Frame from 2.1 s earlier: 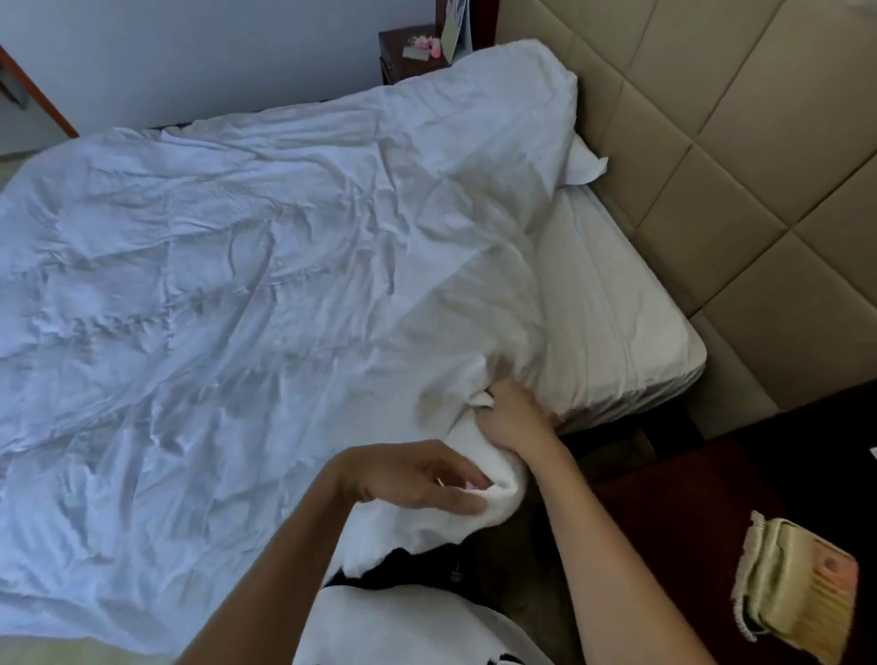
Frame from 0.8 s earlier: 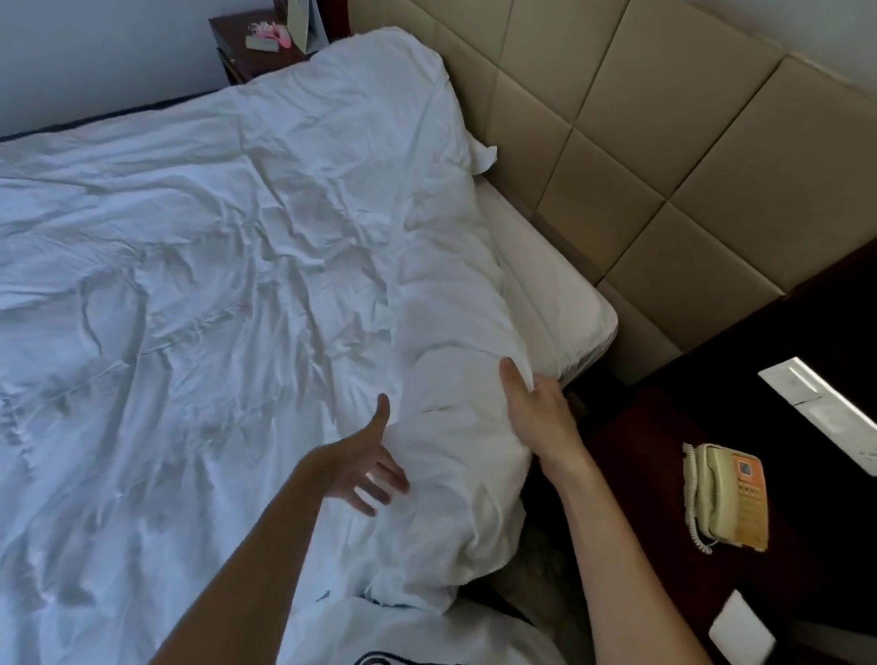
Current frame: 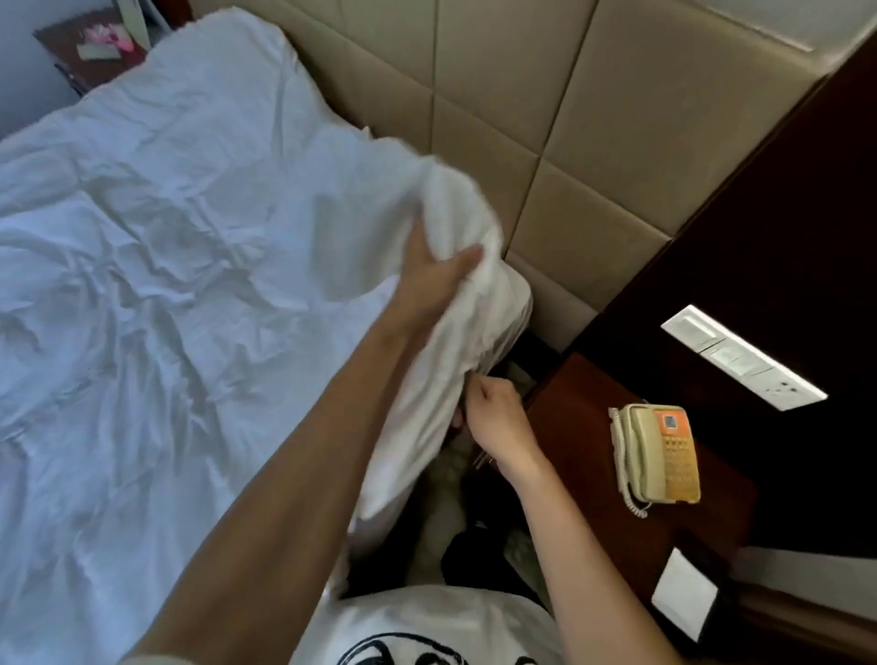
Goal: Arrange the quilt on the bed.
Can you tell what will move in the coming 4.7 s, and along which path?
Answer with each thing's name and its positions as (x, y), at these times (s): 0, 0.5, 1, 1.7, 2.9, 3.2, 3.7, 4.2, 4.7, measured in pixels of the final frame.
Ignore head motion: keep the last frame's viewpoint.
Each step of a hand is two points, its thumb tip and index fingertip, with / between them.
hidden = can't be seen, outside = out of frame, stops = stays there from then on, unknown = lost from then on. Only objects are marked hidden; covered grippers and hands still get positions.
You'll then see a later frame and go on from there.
white quilt: (192, 315) (397, 264) (351, 279) (259, 328) (168, 126) (162, 89) (138, 364) stops
left hand: (480, 247)/(433, 214) (679, 382)/(684, 368) (566, 377)/(528, 345) (473, 318)/(485, 306) (241, 96)/(256, 80) (220, 49)/(231, 48) (284, 224)/(284, 227) (279, 337)/(287, 341) (202, 598)/(224, 592)

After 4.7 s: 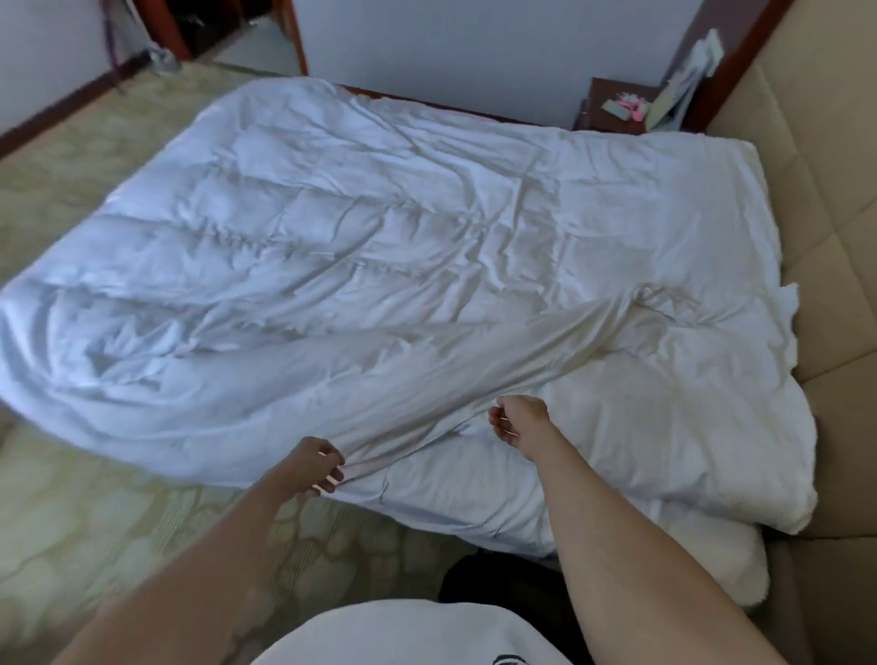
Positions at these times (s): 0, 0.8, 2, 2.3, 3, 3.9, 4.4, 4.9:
white quilt: (411, 281) (411, 281) (271, 286) (196, 255) (100, 220) (28, 151) outside outside
left hand: (328, 459)/(337, 471) (220, 431)/(231, 439) (191, 394)/(210, 451) (118, 335)/(145, 340) (20, 223)/(20, 226) outside outside outside
right hand: (503, 409)/(495, 405) (373, 399)/(366, 399) (279, 344)/(286, 342) (257, 279)/(256, 274) (17, 327)/(69, 330) outside outside outside

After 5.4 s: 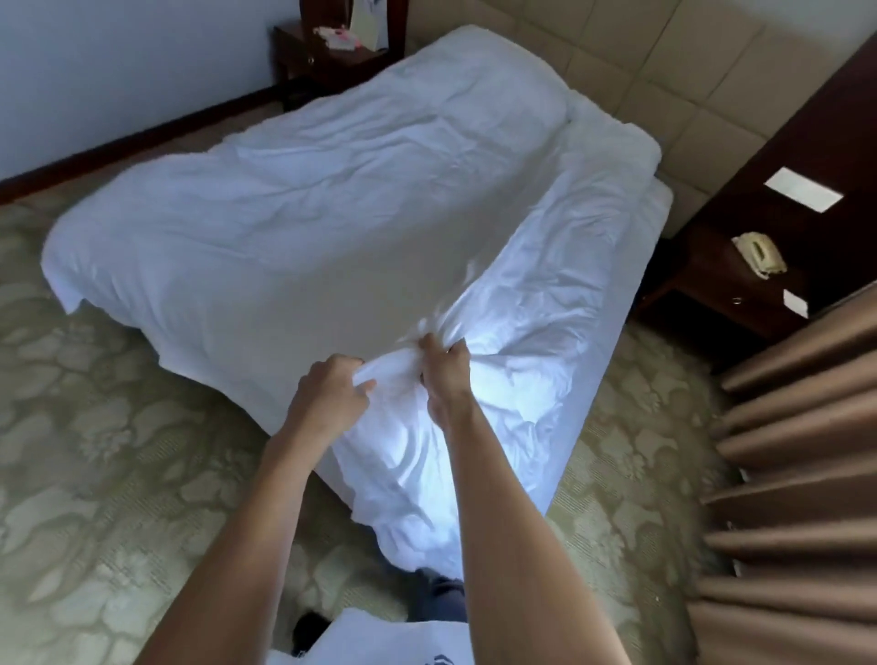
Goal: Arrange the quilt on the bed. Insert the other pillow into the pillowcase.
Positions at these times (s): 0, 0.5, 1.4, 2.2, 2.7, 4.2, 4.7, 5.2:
white quilt: (411, 233) (379, 201) (494, 270) stops
left hand: (372, 378)/(357, 392) (290, 330)/(278, 343) (137, 347)/(128, 363) outside outside outside outside outside
right hand: (424, 336)/(426, 335) (350, 299)/(354, 307) (203, 366)/(198, 371) (13, 142)/(5, 145) (52, 88)/(49, 92) outside outside (411, 14)/(408, 16)

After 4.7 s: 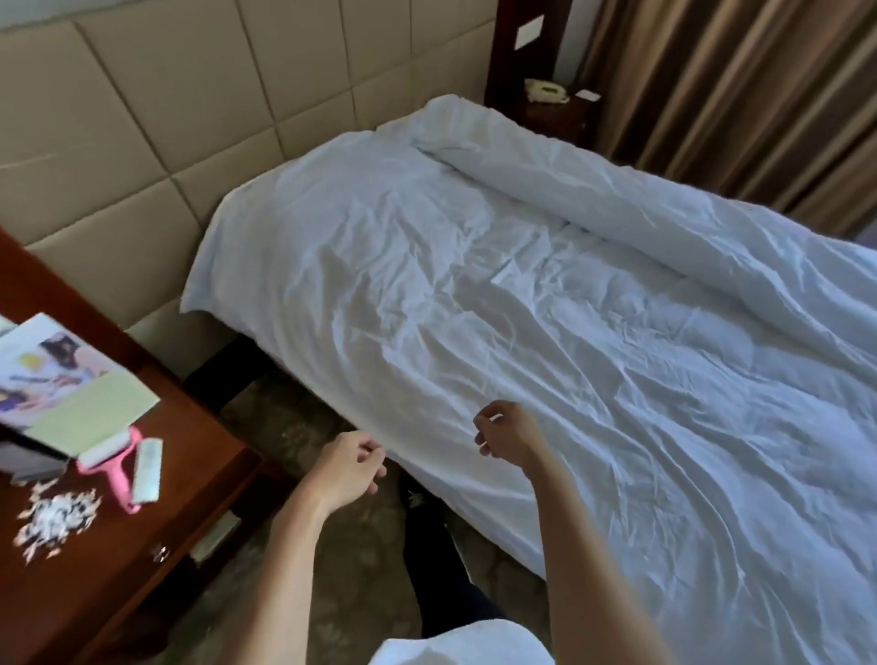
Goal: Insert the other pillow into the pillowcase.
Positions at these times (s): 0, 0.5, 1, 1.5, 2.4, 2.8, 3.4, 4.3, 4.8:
white quilt: (575, 302) (575, 302) (575, 302) (575, 302) (522, 268) (489, 268) (465, 240) (510, 212) (559, 236)
left hand: (380, 447)/(387, 453) (382, 243)/(386, 249) (391, 169)/(392, 177) (425, 145)/(425, 150) (443, 180)/(449, 177) (389, 172)/(393, 174) (284, 185)/(271, 197) (357, 86)/(366, 97) (394, 174)/(444, 130)
right hand: (482, 419)/(477, 426) (457, 249)/(452, 255) (456, 184)/(452, 190) (464, 161)/(461, 167) (490, 204)/(499, 199) (440, 219)/(453, 211) (312, 218)/(333, 222) (318, 140)/(367, 131) (438, 133)/(427, 159)

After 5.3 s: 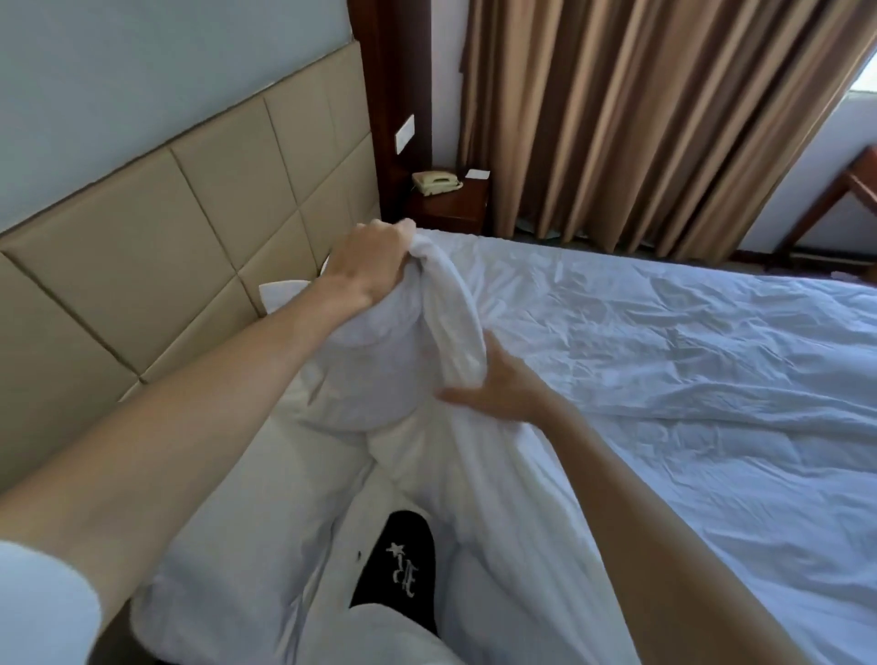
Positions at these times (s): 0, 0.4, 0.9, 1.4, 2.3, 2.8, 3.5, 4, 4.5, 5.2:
white quilt: (617, 411) (518, 306) (467, 249) (466, 265) (652, 380) stops
left hand: (398, 245)/(401, 242) (399, 231)/(384, 215) (365, 145)/(372, 140) (374, 175)/(370, 167) (346, 281)/(333, 276) (375, 340)/(365, 352) (397, 520)/(393, 530) outside outside outside
right hand: (436, 385)/(466, 338) (508, 253)/(504, 257) (483, 165)/(474, 169) (478, 193)/(490, 189) (475, 271)/(474, 279) (564, 340)/(562, 350) (639, 490)/(635, 500) outside outside outside

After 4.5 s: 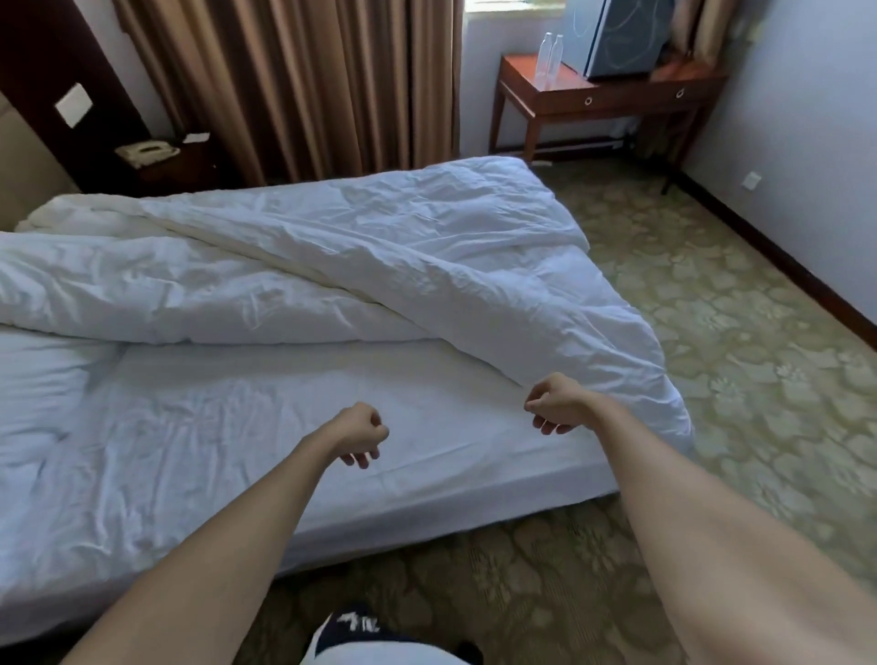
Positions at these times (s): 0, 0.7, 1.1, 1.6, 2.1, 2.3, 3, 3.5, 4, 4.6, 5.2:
white quilt: (384, 267) (384, 267) (384, 267) (384, 267) (540, 287) (575, 268) (603, 132) (578, 98) (523, 99) (498, 81) (510, 71)
left hand: (379, 431)/(379, 440) (553, 344)/(550, 355) (561, 338)/(563, 347) (636, 400)/(620, 415) (637, 392)/(621, 430) (654, 350)/(650, 355) (663, 151)/(638, 177) (622, 106)/(619, 106) (560, 85)/(550, 90) (551, 68)/(545, 89) (559, 84)/(557, 92)
right hand: (530, 402)/(528, 411) (642, 295)/(642, 303) (621, 270)/(618, 278) (623, 334)/(623, 342) (635, 396)/(606, 388) (648, 369)/(625, 362) (632, 170)/(628, 182) (598, 123)/(598, 125) (535, 108)/(534, 116) (516, 90)/(518, 101) (522, 76)/(521, 85)

